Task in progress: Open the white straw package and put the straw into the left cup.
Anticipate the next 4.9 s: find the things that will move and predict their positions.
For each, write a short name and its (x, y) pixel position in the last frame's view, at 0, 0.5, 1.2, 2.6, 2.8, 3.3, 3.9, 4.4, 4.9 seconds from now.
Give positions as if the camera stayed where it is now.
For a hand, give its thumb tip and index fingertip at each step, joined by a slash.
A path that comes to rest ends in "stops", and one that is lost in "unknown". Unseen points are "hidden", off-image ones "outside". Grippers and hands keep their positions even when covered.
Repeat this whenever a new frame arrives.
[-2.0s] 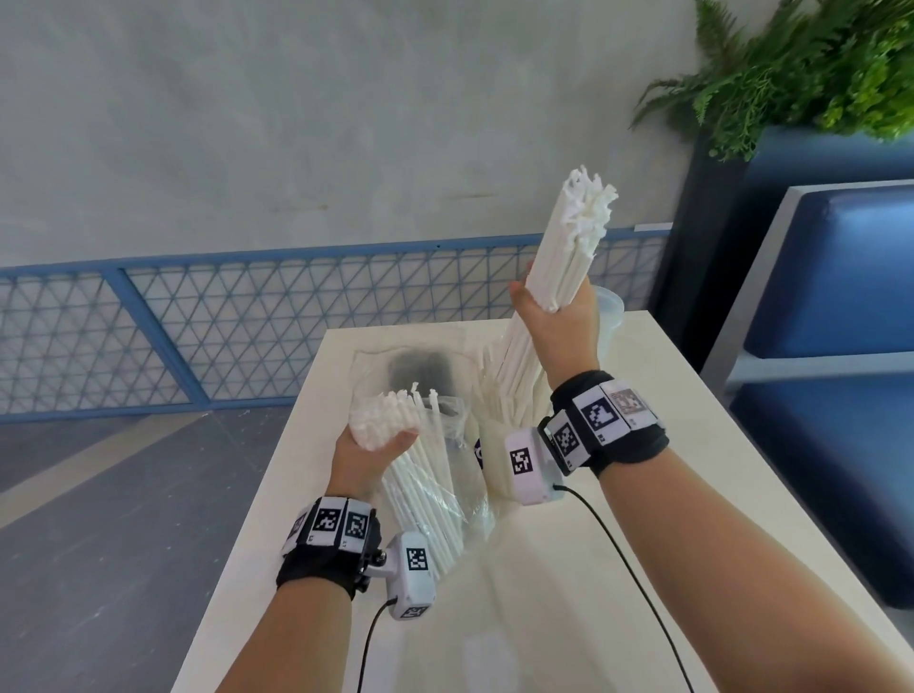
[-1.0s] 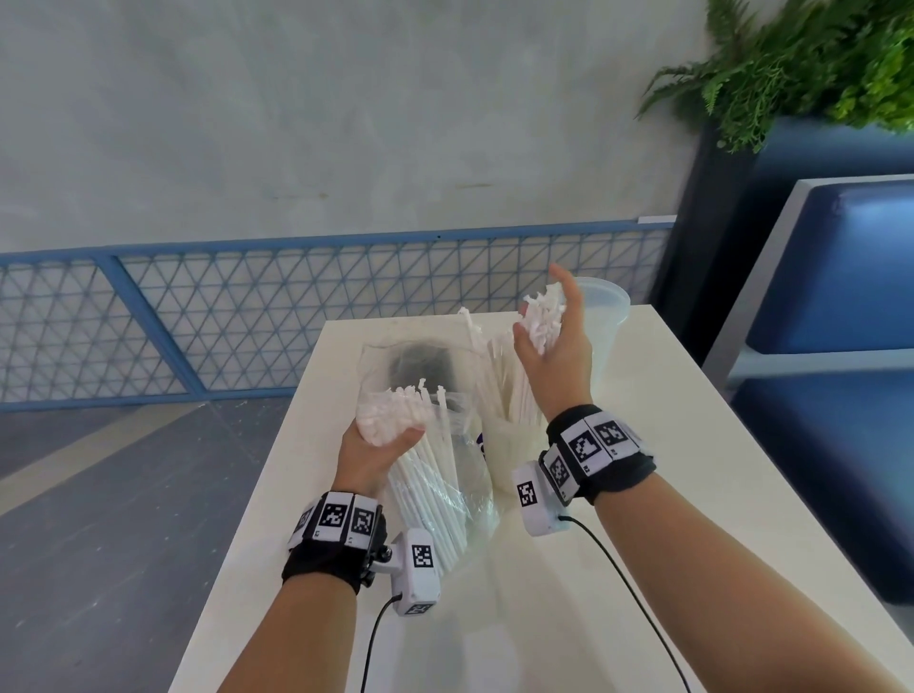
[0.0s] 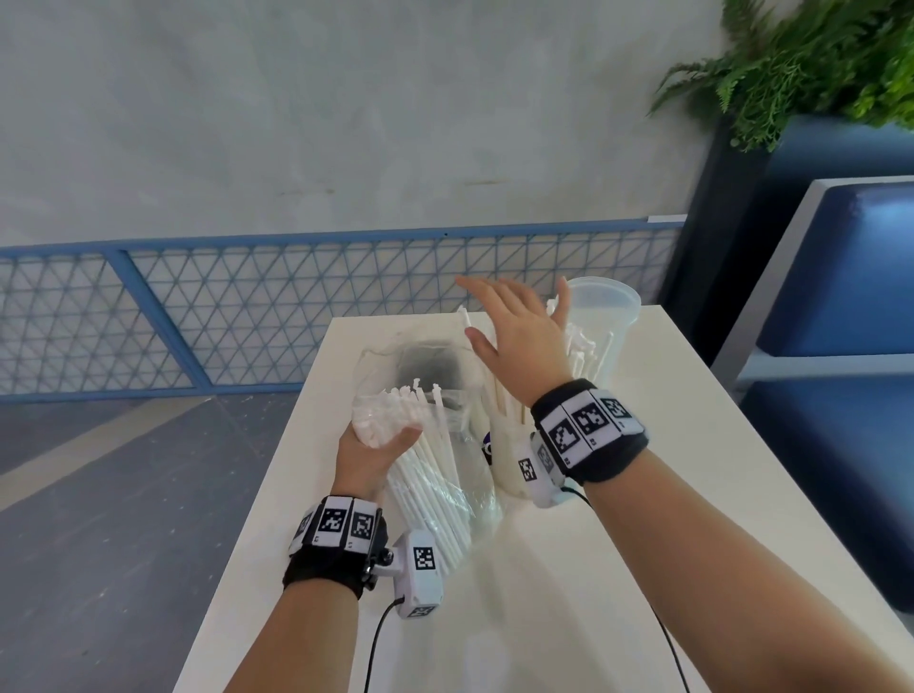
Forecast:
bundle of white wrapped straws: hidden hidden hidden hidden (444, 466) (450, 437) (508, 352) (563, 317) (541, 374)
clear plastic straw bag: (434, 460) (425, 462) (430, 461) (436, 493) (435, 492) (437, 489) (435, 476) (433, 461) (439, 456)
left hand: (420, 425)/(398, 407) (410, 427)/(390, 407) (417, 436)/(402, 410) (442, 476)/(394, 398) (441, 463)/(429, 430) (438, 443)/(424, 437) (419, 432)/(405, 436) (411, 422)/(395, 425) (417, 420)/(403, 420)
right hand: (471, 327)/(466, 279) (528, 336)/(510, 340) (491, 370)/(477, 366) (420, 444)/(418, 427) (417, 426)/(415, 409) (419, 427)/(429, 399) (525, 292)/(518, 314) (555, 265)/(562, 260) (532, 337)/(558, 294)

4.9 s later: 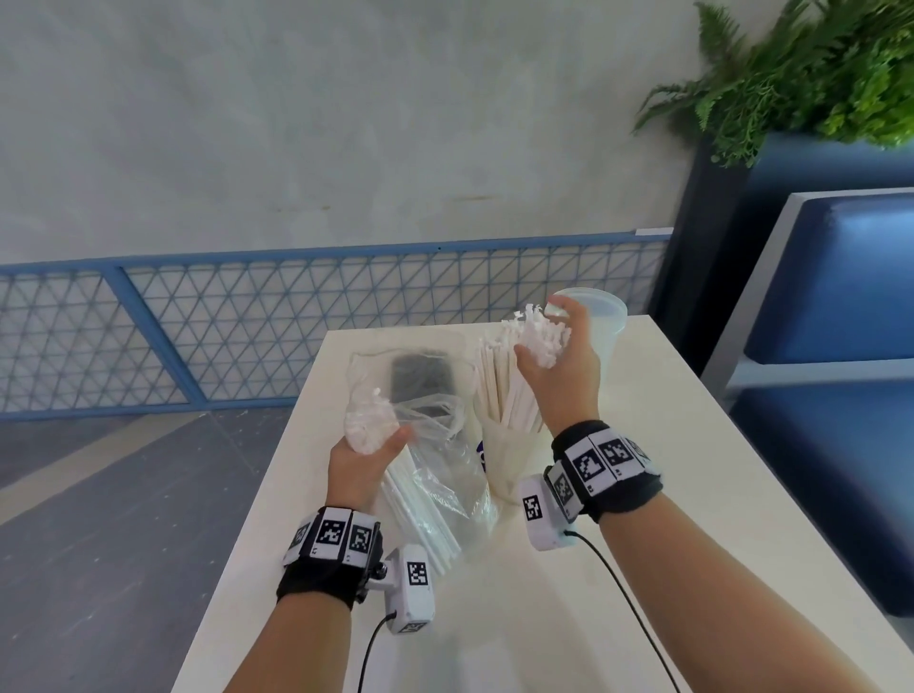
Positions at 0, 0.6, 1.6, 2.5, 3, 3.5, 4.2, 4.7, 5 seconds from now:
bundle of white wrapped straws: (406, 486) (413, 492) (422, 505) (444, 414) (462, 397) (530, 310) (510, 364) hidden hidden
clear plastic straw bag: (431, 463) (434, 469) (427, 507) (433, 447) (436, 460) (429, 457) (423, 448) (422, 457) (413, 484)
left hand: (409, 427)/(396, 428) (417, 437)/(404, 433) (454, 512)/(405, 403) (423, 423)/(444, 431) (411, 410)/(423, 427) (374, 438)/(384, 444) (366, 439)/(371, 438) (352, 453)/(362, 440) (344, 483)/(349, 472)
right hand: (520, 344)/(543, 303) (524, 355)/(520, 331) (406, 477)/(408, 457) (407, 371)/(420, 362) (435, 384)/(442, 370) (512, 272)/(507, 301) (505, 311)/(501, 283) (525, 371)/(541, 340) (520, 510)/(526, 489)

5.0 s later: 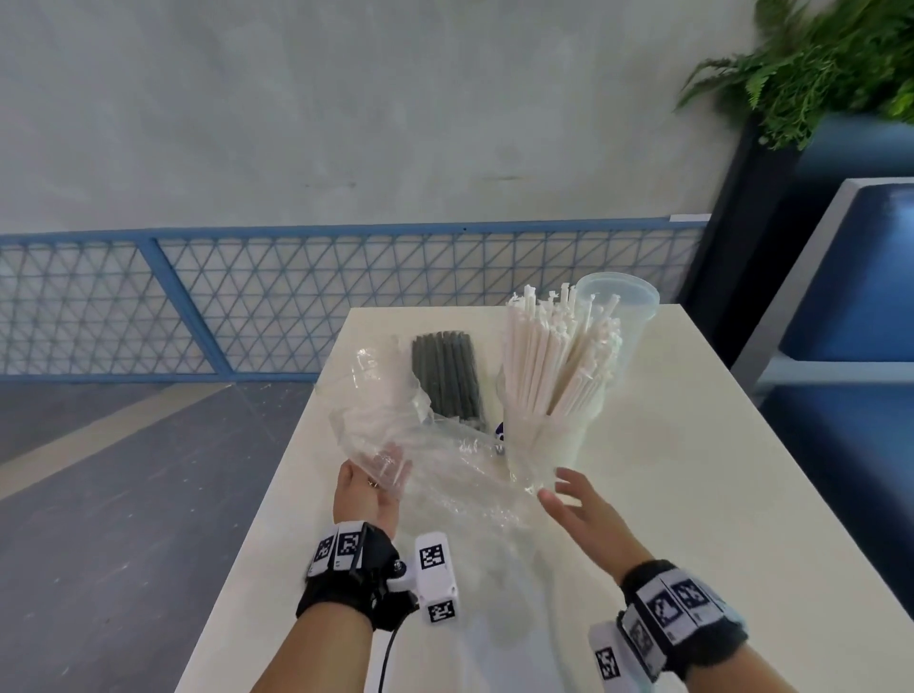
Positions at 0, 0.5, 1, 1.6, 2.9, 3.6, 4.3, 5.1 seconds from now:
clear plastic straw bag: (433, 460) (436, 506) (433, 535) (422, 549) (448, 567) (476, 481) stops
left hand: (365, 456)/(370, 445) (362, 462)/(360, 462) (336, 486)/(331, 514) (362, 477)/(358, 501) (450, 609)/(411, 513) (535, 413)/(530, 356) (577, 364)/(546, 252) (554, 363)/(538, 315)
right hand: (539, 492)/(546, 472) (522, 500)/(521, 486) (532, 523)/(522, 508) (459, 615)/(447, 525) (502, 616)/(508, 526) (549, 403)/(583, 322) (550, 344)/(586, 278) (563, 349)/(581, 317)

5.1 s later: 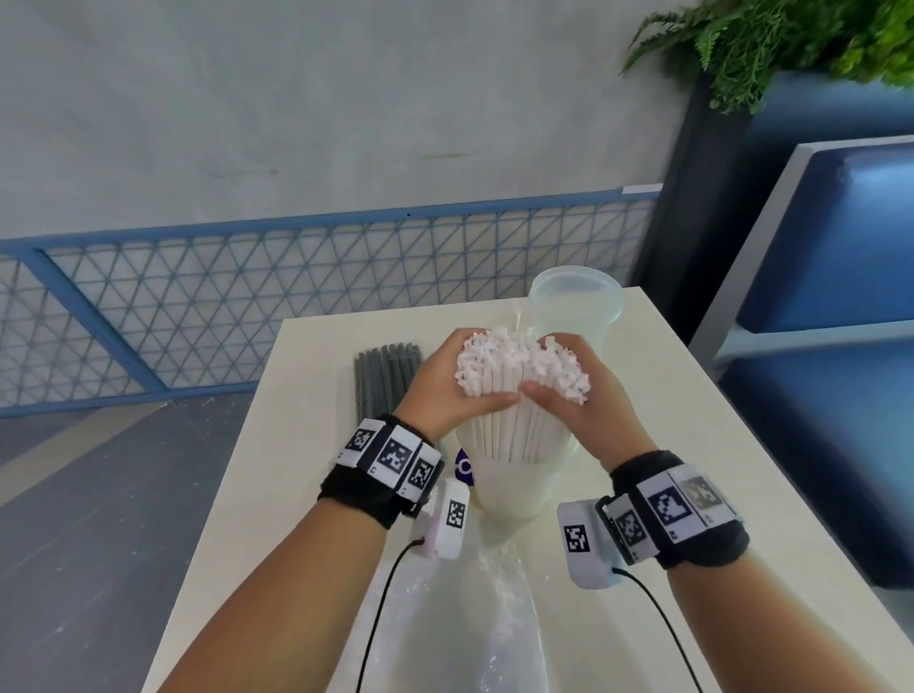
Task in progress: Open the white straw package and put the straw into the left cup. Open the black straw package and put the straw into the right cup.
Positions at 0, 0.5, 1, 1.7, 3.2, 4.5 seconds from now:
empty clear plastic cup: (576, 314) (576, 314) (576, 314) hidden (642, 441) (642, 441)
package of black straws: (390, 394) (390, 394) (390, 394) (390, 394) (390, 394) (383, 420)
left hand: (514, 399)/(490, 340) (479, 433)/(418, 349) unknown
right hand: (522, 384)/(541, 342) (534, 398)/(581, 343) unknown

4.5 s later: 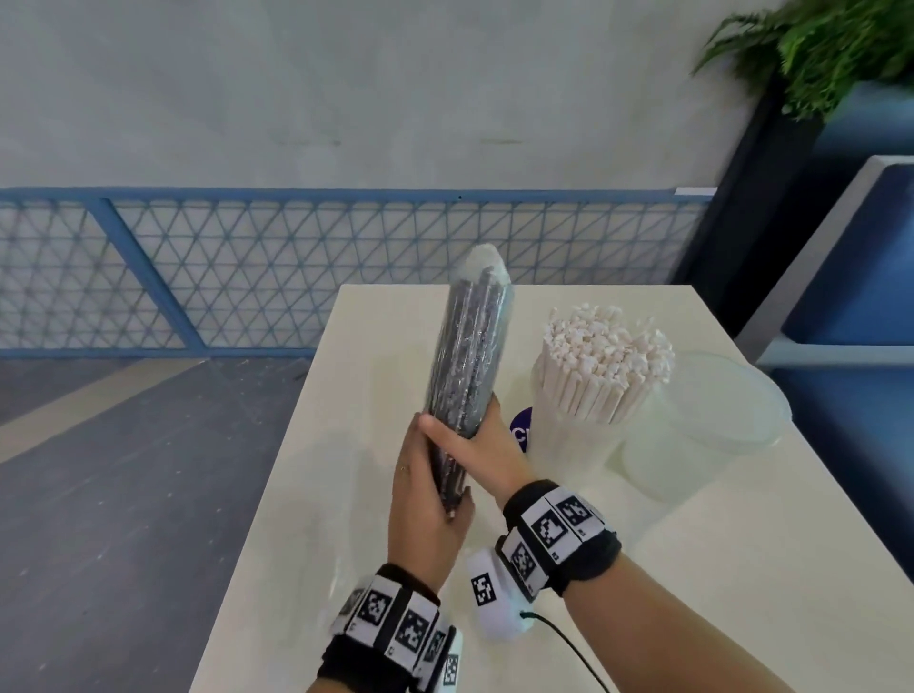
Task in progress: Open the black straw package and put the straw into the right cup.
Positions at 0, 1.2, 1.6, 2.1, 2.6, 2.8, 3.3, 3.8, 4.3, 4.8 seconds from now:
package of black straws: (464, 374) (657, 506) (574, 441) (605, 472) (593, 504) (584, 506) (580, 506) (584, 506) (585, 508) (590, 515)
left hand: (470, 488)/(439, 410) (679, 531)/(640, 475) (607, 471)/(582, 442) (627, 515)/(560, 433) (625, 548)/(563, 469) (611, 518)/(546, 438) (594, 504)/(556, 440) (599, 504)/(563, 440) (606, 508)/(551, 435) (607, 506)/(561, 445)
right hand: (417, 418)/(464, 386) (740, 486)/(727, 425) (685, 498)/(690, 442) (733, 408)/(739, 363) (680, 415)/(689, 424) (672, 422)/(667, 434) (671, 435)/(669, 438) (669, 446)/(678, 438) (670, 455)/(673, 441) (693, 457)/(702, 467)

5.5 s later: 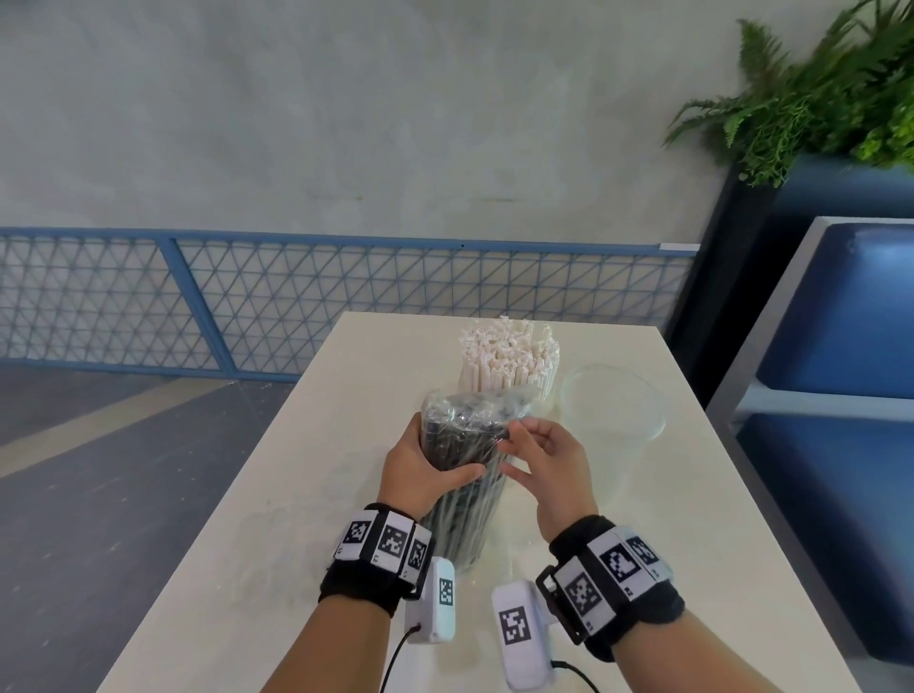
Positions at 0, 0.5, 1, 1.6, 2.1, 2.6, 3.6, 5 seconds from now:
package of black straws: (466, 476) (468, 473) (468, 473) (477, 474) (479, 471) (476, 469) (487, 473) (469, 471)
left hand: (482, 467)/(446, 417) (482, 465)/(452, 420) (483, 469)/(455, 425) (490, 474)/(463, 426) (488, 473)/(460, 424) (485, 471)/(457, 423) (495, 481)/(469, 422) (486, 481)/(461, 419)
right hand: (512, 422)/(513, 425) (520, 421)/(522, 412) (518, 410)/(522, 401) (531, 381)/(531, 378) (539, 368)/(528, 365) (538, 414)/(553, 342) (494, 348)/(518, 335) (505, 415)/(482, 411)

